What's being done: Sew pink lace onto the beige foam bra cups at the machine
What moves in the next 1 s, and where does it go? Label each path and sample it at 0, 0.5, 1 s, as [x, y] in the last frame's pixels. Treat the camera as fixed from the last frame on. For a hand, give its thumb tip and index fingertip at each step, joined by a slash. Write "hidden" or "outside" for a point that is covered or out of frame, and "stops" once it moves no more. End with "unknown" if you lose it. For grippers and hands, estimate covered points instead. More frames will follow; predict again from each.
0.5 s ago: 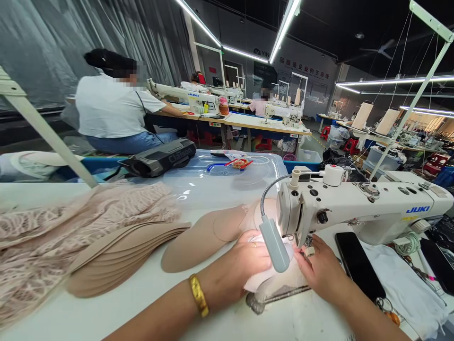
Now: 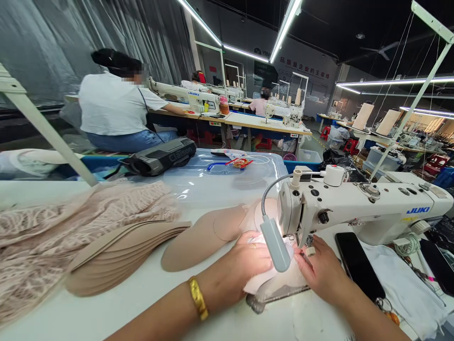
left hand: [272, 276]/[289, 268] [262, 271]/[273, 273] [271, 293]/[268, 297]
right hand: [300, 256]/[295, 256] [301, 255]/[294, 257] [293, 284]/[294, 295]

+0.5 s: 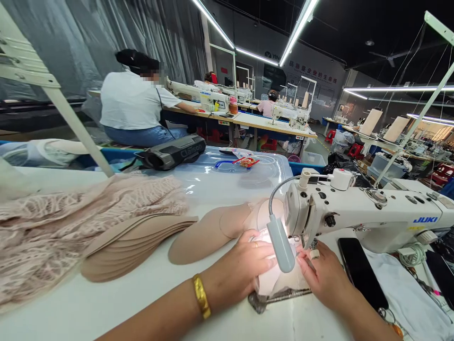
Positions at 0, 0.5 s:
left hand: [264, 271]/[275, 273] [273, 293]/[270, 297]
right hand: [304, 258]/[297, 259] [295, 286]/[295, 297]

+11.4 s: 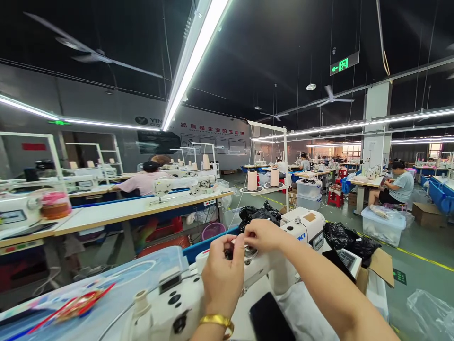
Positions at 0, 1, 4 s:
small metal bobbin case: [229, 252] [237, 249] outside
left hand: [241, 237]/[236, 240] [249, 235]/[244, 238] outside
right hand: [243, 246]/[251, 246] [251, 251]/[258, 249] outside

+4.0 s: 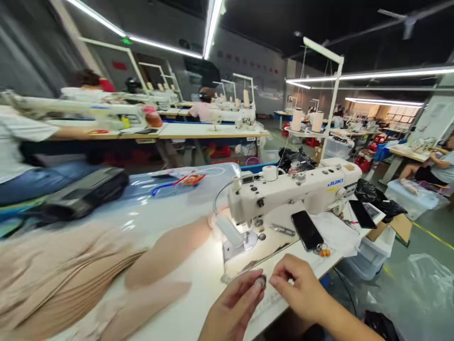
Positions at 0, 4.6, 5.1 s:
lace-covered beige bra cup: [216, 225] [216, 225] [204, 264]
right hand: [266, 285]/[271, 291] [252, 286]/[252, 292] unknown

